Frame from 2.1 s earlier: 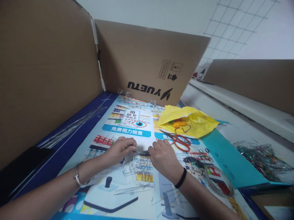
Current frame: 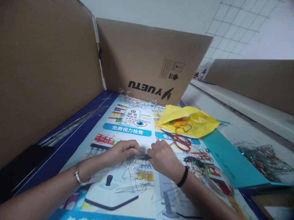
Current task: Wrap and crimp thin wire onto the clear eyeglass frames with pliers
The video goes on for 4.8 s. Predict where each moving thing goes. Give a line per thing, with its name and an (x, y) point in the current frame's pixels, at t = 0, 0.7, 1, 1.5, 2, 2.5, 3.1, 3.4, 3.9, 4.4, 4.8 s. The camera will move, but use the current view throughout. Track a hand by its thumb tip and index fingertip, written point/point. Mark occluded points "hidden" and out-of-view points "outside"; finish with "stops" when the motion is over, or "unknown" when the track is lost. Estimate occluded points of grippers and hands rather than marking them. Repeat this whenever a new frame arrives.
needle-nose pliers: (146, 157) (146, 158) (146, 159) (149, 157) (148, 158) (147, 160) (147, 161) (147, 160) (147, 161) (153, 156) (153, 157)
right hand: (151, 157)/(152, 158) (150, 159)/(151, 159) (150, 160)/(152, 160) (154, 157)/(155, 159) (153, 157)/(154, 158) (152, 159)/(153, 161) (153, 159)/(154, 162) (153, 158)/(154, 161) (153, 160)/(154, 163) (157, 155)/(159, 156) (157, 155)/(159, 158)

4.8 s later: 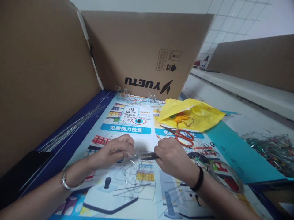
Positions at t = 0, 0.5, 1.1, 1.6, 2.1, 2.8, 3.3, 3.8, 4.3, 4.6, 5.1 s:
needle-nose pliers: (152, 156) (151, 159) (148, 162) (147, 161) (147, 162) (147, 163) (143, 166) (144, 164) (144, 165) (144, 165) (153, 162)
silver wire frame: (131, 170) (132, 171) (132, 177) (133, 178) (132, 180) (133, 180) (132, 182) (131, 181) (130, 181) (130, 180) (129, 175)
left hand: (131, 154)/(134, 159) (134, 152)/(135, 157) (135, 157)/(135, 161) (136, 159)/(138, 163) (130, 163)/(133, 166) (128, 170)/(133, 174) (130, 173)/(135, 175) (133, 159)/(130, 163) (131, 161)/(131, 165) (131, 161)/(131, 165) (127, 160)/(128, 162)
right hand: (156, 153)/(158, 157) (156, 158)/(158, 161) (154, 160)/(154, 162) (154, 159)/(155, 162) (153, 159)/(154, 162) (153, 157)/(154, 162) (151, 161)/(152, 166) (151, 160)/(151, 164) (152, 162)/(152, 167) (150, 161)/(151, 165) (154, 165)/(159, 164)

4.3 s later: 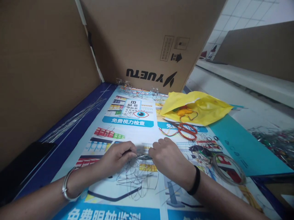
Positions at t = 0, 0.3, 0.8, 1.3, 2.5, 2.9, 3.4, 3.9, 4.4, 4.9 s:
needle-nose pliers: (147, 157) (147, 157) (156, 154) (148, 156) (148, 152) (147, 152) (146, 152) (145, 153) (145, 151) (147, 151)
left hand: (134, 153)/(134, 157) (134, 153)/(134, 157) (130, 152)/(131, 154) (129, 151)/(129, 153) (128, 153)/(132, 154) (130, 151)/(133, 156) (130, 151)/(132, 155) (133, 150)/(135, 154) (137, 150)/(134, 157) (137, 147)/(134, 154)
right hand: (155, 154)/(155, 159) (153, 153)/(154, 157) (157, 157)/(162, 156) (144, 162)/(150, 162) (148, 156)/(149, 161) (146, 156)/(149, 161) (146, 156)/(149, 160) (144, 155)/(146, 160) (144, 155)/(147, 158) (142, 154)/(145, 156)

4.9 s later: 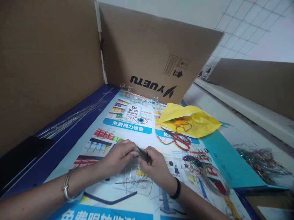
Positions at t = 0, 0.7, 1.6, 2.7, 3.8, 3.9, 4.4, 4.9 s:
needle-nose pliers: (145, 156) (147, 160) (147, 162) (140, 154) stops
silver wire frame: (134, 172) (132, 174) (130, 175) (126, 167) stops
left hand: (137, 152)/(134, 158) (136, 153)/(133, 158) (135, 154)/(133, 160) (129, 153)/(131, 154) (130, 153)/(130, 157) (130, 154)/(130, 157) (129, 154)/(133, 156) (128, 155)/(129, 160)
right hand: (141, 159)/(143, 161) (145, 166)/(150, 165) (145, 166)/(149, 168) (138, 158)/(143, 161) stops

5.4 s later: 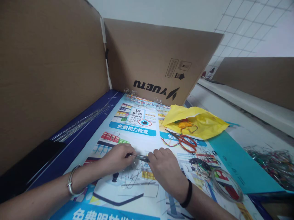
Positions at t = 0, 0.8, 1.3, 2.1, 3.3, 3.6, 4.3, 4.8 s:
needle-nose pliers: (147, 159) (145, 159) (145, 159) (145, 159) (146, 159) (146, 158) (147, 155) (140, 147)
silver wire frame: (133, 170) (133, 170) (134, 170) (134, 171) (134, 169) (134, 168) (134, 167) (132, 159)
left hand: (133, 155)/(133, 162) (132, 155)/(134, 161) (133, 155)/(135, 160) (131, 156)/(134, 160) (136, 149)/(135, 157) (136, 150)/(136, 157) (135, 149)/(136, 154) (130, 142)/(133, 144)
right hand: (151, 160)/(151, 161) (153, 160)/(150, 160) (150, 161)/(150, 161) (152, 160)/(150, 162) (150, 161)/(151, 163) (150, 162)/(151, 162) (151, 158)/(153, 159) (148, 151)/(146, 152)

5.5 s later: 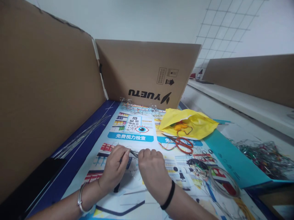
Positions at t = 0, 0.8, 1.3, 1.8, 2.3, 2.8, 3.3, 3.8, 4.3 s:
needle-nose pliers: (137, 155) (141, 156) (142, 159) (141, 160) (141, 161) (141, 162) (145, 163) (146, 165) (145, 167)
silver wire frame: (131, 168) (132, 169) (132, 171) (132, 173) (132, 175) (131, 176) (130, 179) (130, 183) (130, 185)
left hand: (128, 152)/(131, 155) (129, 152)/(131, 154) (131, 154)/(133, 155) (132, 155)/(134, 156) (131, 156)/(134, 157) (129, 157)/(131, 159) (129, 161)/(134, 164) (128, 166)/(134, 171) (127, 168)/(131, 172)
right hand: (146, 158)/(143, 157) (148, 159)/(147, 160) (149, 161)/(147, 163) (148, 162)/(146, 164) (148, 163)/(147, 165) (146, 164)/(147, 166) (145, 167)/(149, 168) (147, 169)/(150, 169) (146, 172)/(148, 171)

